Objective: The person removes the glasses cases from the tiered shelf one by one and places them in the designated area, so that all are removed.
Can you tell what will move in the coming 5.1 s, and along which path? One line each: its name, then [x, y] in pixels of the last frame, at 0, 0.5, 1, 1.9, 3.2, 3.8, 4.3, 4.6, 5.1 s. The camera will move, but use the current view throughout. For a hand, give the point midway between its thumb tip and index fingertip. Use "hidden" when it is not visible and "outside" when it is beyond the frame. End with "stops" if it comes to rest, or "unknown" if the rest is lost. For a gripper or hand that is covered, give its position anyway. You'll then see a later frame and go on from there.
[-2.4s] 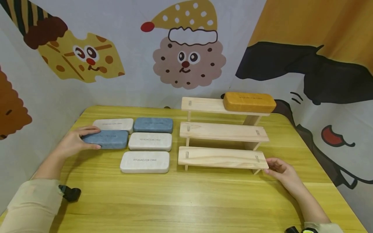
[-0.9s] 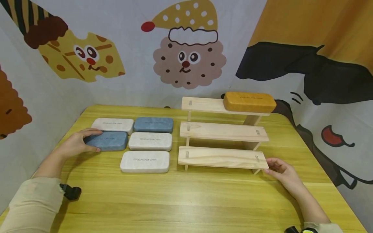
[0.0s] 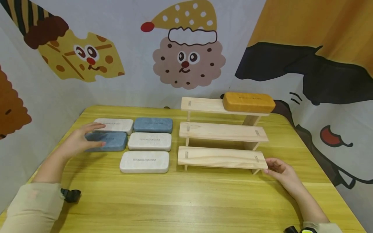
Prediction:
left hand: [105, 135] [117, 129] [132, 128] [166, 123] [213, 116] [226, 108] [233, 104] [236, 101] [242, 97]

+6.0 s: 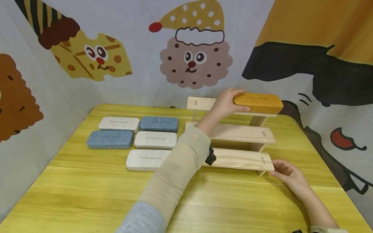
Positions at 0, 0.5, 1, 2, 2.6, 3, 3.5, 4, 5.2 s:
orange glasses case: [257, 103] [256, 103] [255, 103] [251, 98] [246, 97] [239, 99] [226, 104] [210, 106] [165, 119]
left hand: [250, 99] [249, 100] [247, 100] [242, 95] [235, 95] [227, 97] [215, 103] [197, 107] [152, 119]

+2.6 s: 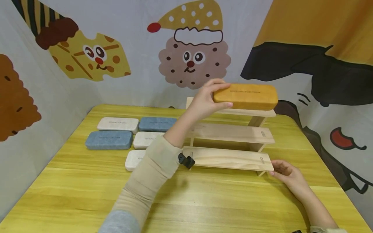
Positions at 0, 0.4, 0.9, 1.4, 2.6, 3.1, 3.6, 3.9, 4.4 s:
orange glasses case: [245, 96] [237, 99] [225, 104] [209, 105] [163, 119] [145, 122] [129, 128] [121, 132] [109, 137]
left hand: [234, 94] [226, 97] [213, 103] [196, 107] [150, 119] [132, 124] [116, 130] [107, 135] [95, 140]

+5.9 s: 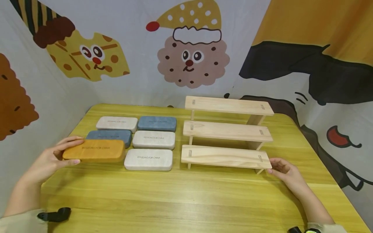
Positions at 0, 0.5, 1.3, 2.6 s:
orange glasses case: [94, 151] [93, 154] [96, 157] [97, 158]
left hand: [82, 151] [83, 152] [86, 156] [87, 158]

